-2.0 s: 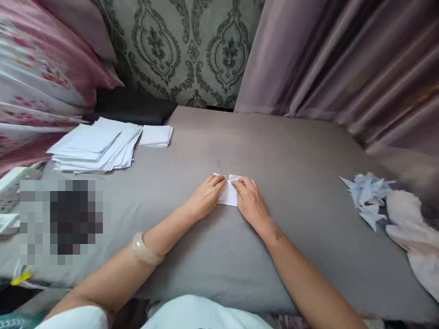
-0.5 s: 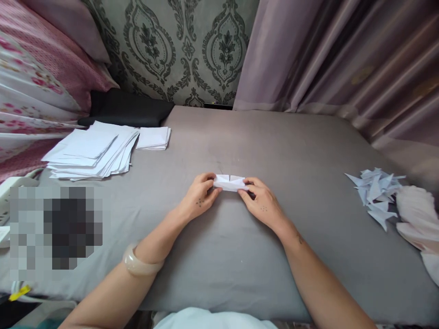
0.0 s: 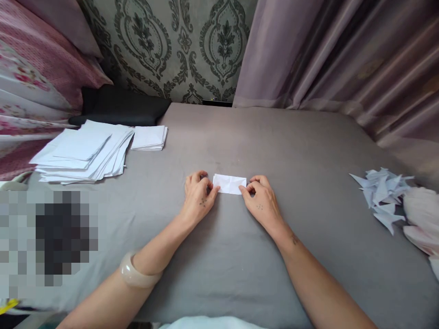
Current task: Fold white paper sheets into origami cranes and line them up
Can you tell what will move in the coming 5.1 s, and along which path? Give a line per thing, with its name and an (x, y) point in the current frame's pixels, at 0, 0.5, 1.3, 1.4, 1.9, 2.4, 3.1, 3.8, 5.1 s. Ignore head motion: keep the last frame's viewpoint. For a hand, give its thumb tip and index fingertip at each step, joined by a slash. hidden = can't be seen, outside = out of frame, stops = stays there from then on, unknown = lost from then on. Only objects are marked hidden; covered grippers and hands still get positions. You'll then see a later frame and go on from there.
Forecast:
white origami paper: (230, 185) (230, 185) (228, 186) (229, 187) (239, 179) (230, 188) (228, 182) (226, 181) (224, 183)
left hand: (217, 187)/(212, 192) (216, 189)/(225, 181) (212, 200)/(212, 202) (222, 197)/(216, 195) (230, 184)/(230, 186) (226, 185)/(225, 189) (222, 188)/(221, 190) (221, 186)/(218, 189) (219, 192)/(220, 192)
right hand: (241, 187)/(246, 195) (244, 188)/(241, 185) (249, 198)/(238, 196) (249, 198)/(239, 196) (259, 181)/(253, 177) (241, 202)/(230, 184) (234, 188)/(232, 188) (234, 184)/(238, 189) (228, 185)/(223, 185)

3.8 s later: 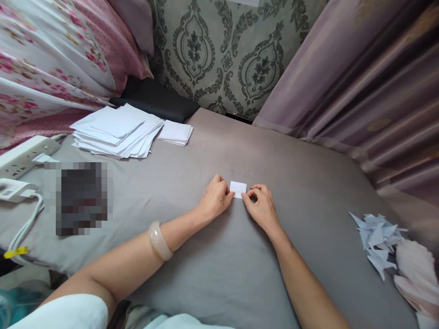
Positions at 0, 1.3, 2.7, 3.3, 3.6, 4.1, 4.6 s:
left hand: (232, 193)/(229, 194) (230, 198)/(230, 198) (237, 196)/(231, 183) (237, 193)/(240, 190) (237, 183)/(239, 180) (233, 186)/(235, 176) (235, 190)/(233, 180)
right hand: (244, 194)/(246, 199) (240, 193)/(234, 192) (242, 194)/(239, 190) (243, 192)/(244, 187) (248, 194)/(243, 192) (256, 194)/(250, 184) (254, 204)/(251, 186)

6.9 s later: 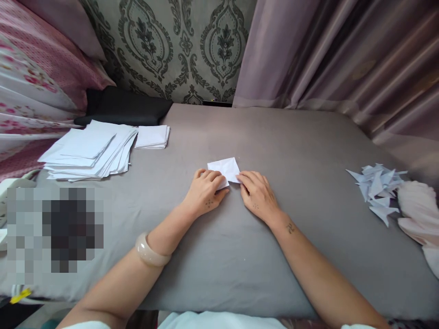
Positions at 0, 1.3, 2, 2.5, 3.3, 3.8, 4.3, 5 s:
white origami paper: (224, 171) (228, 169) (225, 170) (224, 172) (231, 169) stops
left hand: (228, 189)/(226, 182) (230, 180)/(227, 181) (221, 183)/(219, 185) (213, 192)/(220, 189) (227, 186)/(234, 183) (227, 185)/(234, 181) (224, 188)/(233, 186) (235, 197)/(240, 184)
right hand: (244, 185)/(235, 178) (245, 183)/(237, 182) (238, 192)/(224, 183) (238, 194)/(222, 183) (239, 189)/(227, 185) (237, 181)/(235, 184) (242, 181)/(243, 187) (249, 176)/(247, 175)

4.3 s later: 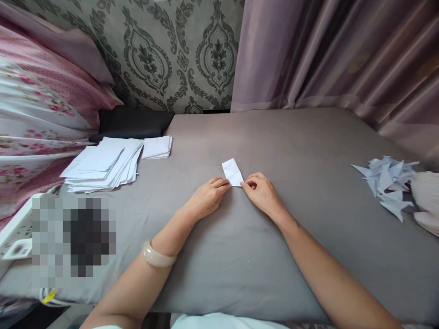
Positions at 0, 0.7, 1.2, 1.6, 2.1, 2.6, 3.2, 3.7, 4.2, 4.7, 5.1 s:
white origami paper: (233, 173) (232, 173) (232, 174) (232, 175) (232, 173) (225, 174) (227, 182) stops
left hand: (225, 191)/(234, 188) (236, 199)/(240, 186) (231, 194)/(234, 191) (231, 193)/(233, 192) (230, 194)/(237, 189) (226, 185)/(224, 167) (230, 197)/(224, 198) (228, 188)/(227, 188) (230, 188)/(227, 186) (230, 189)/(227, 187) (223, 193)/(224, 190)
right hand: (242, 183)/(244, 189) (249, 178)/(247, 176) (243, 183)/(242, 179) (242, 183)/(242, 176) (239, 182)/(241, 182) (240, 181)/(236, 183) (240, 194)/(240, 194) (241, 190)/(243, 192) (244, 191)/(234, 191) (244, 192)/(232, 191) (243, 197)/(231, 196)

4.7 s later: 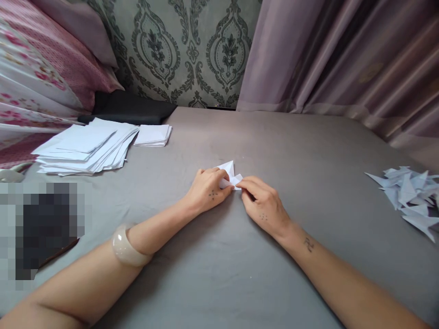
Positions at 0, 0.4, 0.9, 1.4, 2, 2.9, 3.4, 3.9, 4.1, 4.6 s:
white origami paper: (229, 176) (227, 177) (230, 176) (233, 175) (234, 176) (232, 167) (233, 180) stops
left hand: (232, 186)/(228, 184) (223, 189)/(224, 187) (225, 179)/(230, 163) (228, 189)/(236, 192) (226, 192)/(242, 191) (227, 177)/(233, 161) (232, 196)/(225, 195) (231, 184)/(229, 186) (232, 184)/(230, 180) (219, 181)/(236, 172)
right hand: (249, 189)/(235, 188) (247, 196)/(233, 194) (245, 196)/(229, 192) (250, 196)/(238, 195) (261, 187)/(253, 191) (252, 182)/(249, 184) (247, 192)/(245, 197) (245, 189)/(247, 194) (244, 189)/(240, 190) (245, 195)/(231, 192)

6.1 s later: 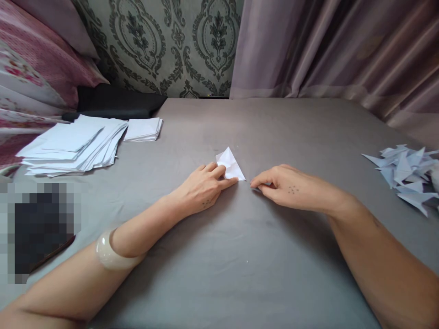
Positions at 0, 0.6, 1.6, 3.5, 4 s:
left hand: (224, 186)/(238, 181) (222, 171)/(224, 159) (226, 173)/(230, 166) (234, 187)/(237, 178) (214, 162)/(220, 148)
right hand: (265, 183)/(263, 189) (242, 172)/(240, 173) (242, 177)/(236, 179) (254, 178)/(257, 182) (245, 172)/(240, 171)

